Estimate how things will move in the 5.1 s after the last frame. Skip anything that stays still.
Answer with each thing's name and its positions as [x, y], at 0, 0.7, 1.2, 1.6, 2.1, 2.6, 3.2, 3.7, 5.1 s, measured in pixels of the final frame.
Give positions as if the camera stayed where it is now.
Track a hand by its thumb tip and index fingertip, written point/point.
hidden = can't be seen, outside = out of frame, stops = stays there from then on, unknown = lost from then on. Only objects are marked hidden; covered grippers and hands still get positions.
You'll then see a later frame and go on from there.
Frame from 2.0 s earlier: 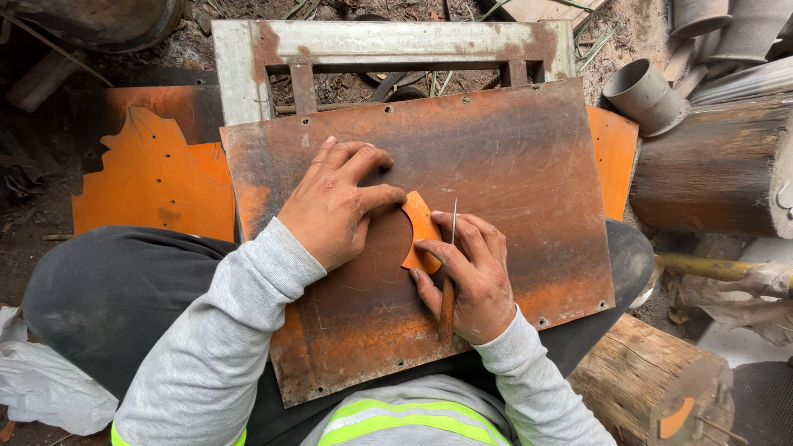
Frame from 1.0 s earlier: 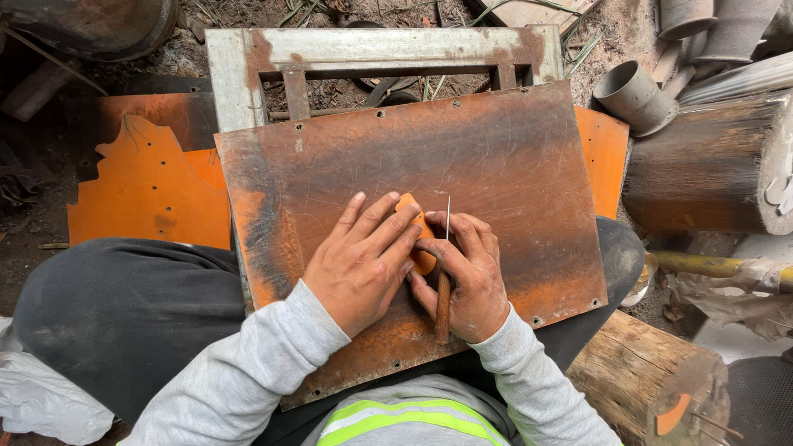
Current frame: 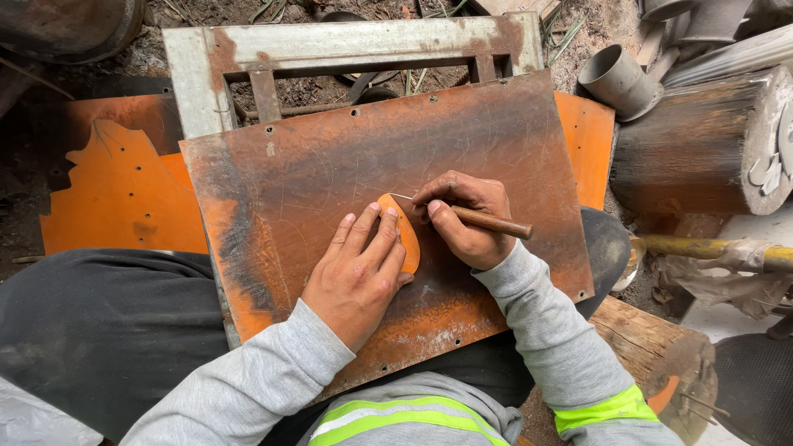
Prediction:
small curved orange template: [405, 233] [406, 239] [404, 237] [405, 237] [401, 240] [395, 251] [396, 245] [397, 243] [405, 243]
wooden-handled metal scriber: [472, 217] [470, 237] [484, 306] [459, 351] [522, 300] [543, 261] [547, 258] [547, 256] [458, 327]
left hand: [407, 278]/[395, 240] [405, 280]/[395, 238] [403, 278]/[397, 235] [402, 277]/[396, 234] [399, 270]/[392, 237] [388, 283]/[385, 243] [392, 280]/[387, 240] [392, 278]/[388, 238] [385, 269]/[395, 238]
right hand: [434, 205]/[419, 200] [439, 222]/[423, 219] [456, 277]/[443, 273] [440, 316]/[432, 307] [477, 270]/[475, 262] [501, 234]/[497, 226] [503, 231]/[501, 223] [504, 227]/[501, 219] [417, 302]/[410, 296]

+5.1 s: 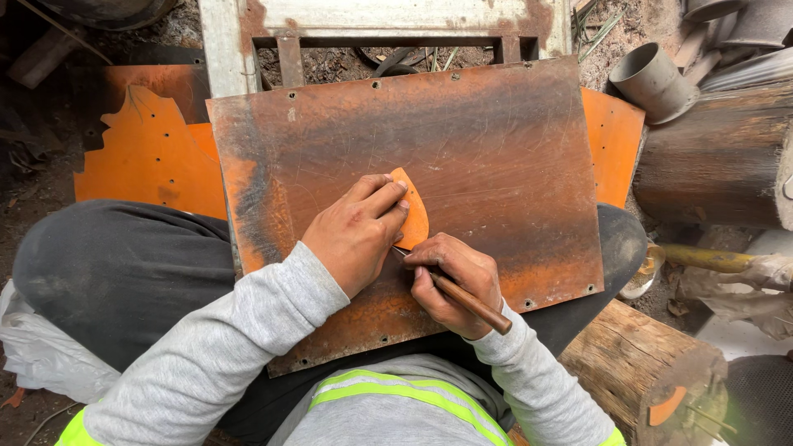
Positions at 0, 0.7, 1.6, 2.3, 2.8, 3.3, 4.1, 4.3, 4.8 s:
small curved orange template: [413, 209] [411, 213] [398, 175] [399, 172] [401, 173] [399, 173] [416, 207] [410, 218] [405, 215]
wooden-handled metal scriber: [457, 294] [506, 275] [424, 101] [424, 96] [432, 103] [435, 100] [493, 104] [502, 180] [449, 147]
left hand: [391, 234]/[404, 203] [380, 232]/[401, 202] [427, 246]/[413, 204] [427, 239]/[415, 200] [427, 237]/[415, 201] [425, 236]/[414, 200] [412, 245]/[413, 201] [404, 247]/[402, 169] [402, 247]/[383, 162]
right hand: [419, 266]/[412, 259] [466, 255]/[456, 256] [395, 134]/[403, 145] [391, 133]/[401, 140] [393, 139]/[402, 146] [396, 130]/[405, 139] [445, 115]/[447, 120] [451, 176]/[449, 170] [416, 200]/[417, 183]

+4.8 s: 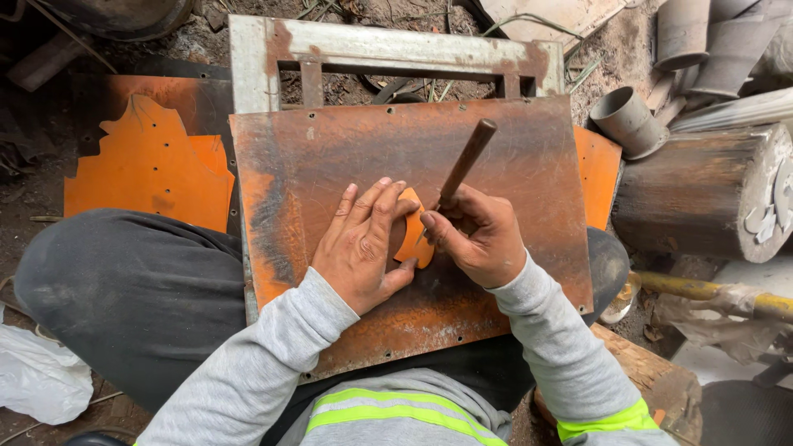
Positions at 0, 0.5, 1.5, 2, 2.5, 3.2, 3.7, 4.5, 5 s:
small curved orange template: [415, 232] [412, 225] [410, 214] [408, 212] [407, 223] [415, 226] [479, 193] [566, 179] [566, 179]
wooden-handled metal scriber: [460, 171] [475, 198] [448, 203] [441, 199] [437, 210] [487, 255] [503, 224] [595, 209] [599, 210]
left hand: [410, 262]/[399, 182] [412, 264]/[407, 188] [408, 269]/[406, 191] [410, 266]/[398, 188] [411, 268]/[404, 192] [408, 251]/[391, 182] [334, 197]/[314, 149] [202, 194]/[191, 157] [203, 156]/[178, 119]
right hand: [428, 218]/[428, 203] [430, 222]/[434, 219] [416, 235]/[414, 233] [410, 233]/[412, 230] [410, 216]/[417, 211] [459, 220]/[452, 209] [481, 203]/[502, 182] [581, 176]/[588, 164] [597, 175]/[583, 169]

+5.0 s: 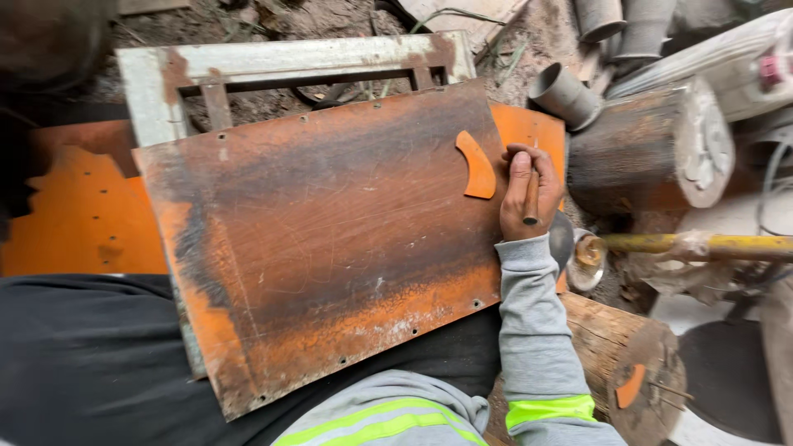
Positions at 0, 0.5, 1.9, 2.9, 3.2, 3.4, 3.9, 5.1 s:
small curved orange template: [478, 165] [478, 165] [356, 237] [360, 229] [358, 227] [357, 226] stops
wooden-handled metal scriber: [533, 188] [512, 187] [406, 267] [396, 273] stops
left hand: [88, 205]/[58, 172] [5, 195]/outside [296, 177]/[297, 161] [334, 214]/[334, 206] [333, 206]/[335, 199] [328, 203]/[331, 197] [327, 213]/[329, 206] [327, 210]/[328, 204]
right hand: [523, 155]/[511, 150] [498, 162]/[499, 151] [387, 250]/[378, 235] [363, 275]/[368, 229] stops

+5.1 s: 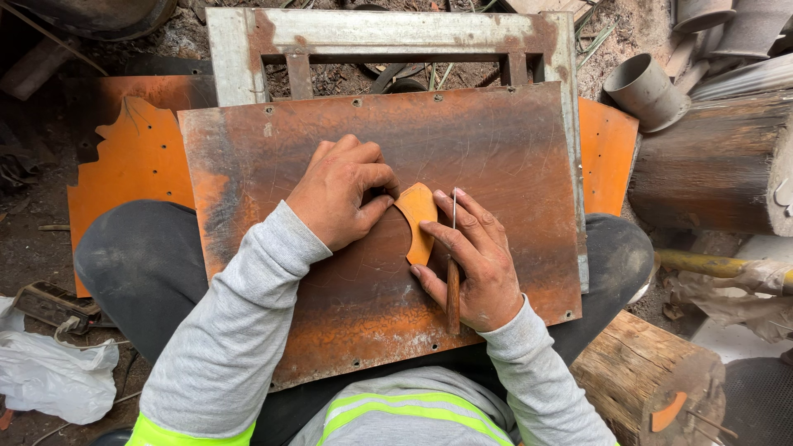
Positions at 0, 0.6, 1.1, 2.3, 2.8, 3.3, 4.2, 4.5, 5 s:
wooden-handled metal scriber: [454, 273] [454, 271] [453, 270] [496, 254] [459, 249] [458, 246] [466, 245] [517, 207] [501, 191]
left hand: [388, 198]/[390, 192] [386, 203]/[389, 192] [389, 201]/[388, 194] [418, 257]/[416, 221] [418, 260]/[413, 215] [419, 258]/[412, 218] [416, 258]/[415, 216] [415, 258]/[414, 212] [422, 262]/[414, 213]
right hand: [415, 268]/[425, 223] [416, 268]/[426, 224] [416, 269]/[424, 225] [471, 239]/[464, 195] [426, 230]/[425, 212] [427, 229]/[430, 211] [435, 222]/[439, 192] [463, 184]/[456, 171] [447, 179]/[439, 177]

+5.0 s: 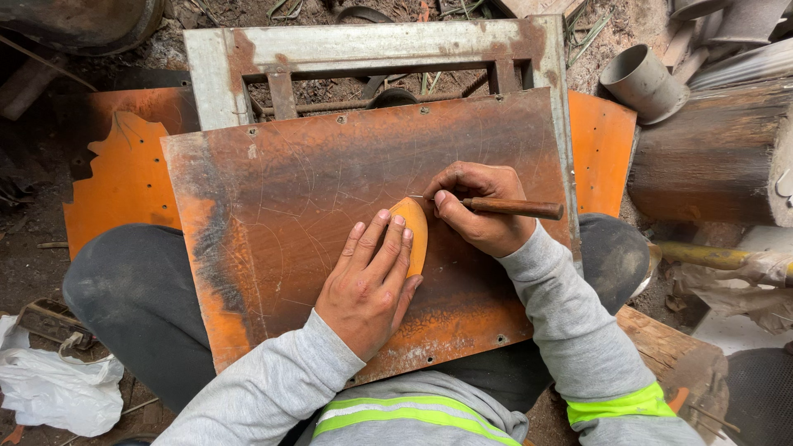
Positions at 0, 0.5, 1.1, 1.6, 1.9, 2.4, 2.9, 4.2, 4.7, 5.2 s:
wooden-handled metal scriber: [494, 206] [484, 217] [478, 254] [472, 326] [467, 351] [495, 334] [445, 154] [467, 150] [502, 195] [484, 366]
right hand: [439, 195]/[431, 192] [430, 200]/[425, 197] [435, 220]/[431, 214] [437, 283]/[435, 274] [434, 308]/[431, 299] [444, 305]/[439, 298] [401, 195]/[398, 193] [427, 182]/[424, 182] [451, 195]/[448, 193] [451, 330]/[445, 318]

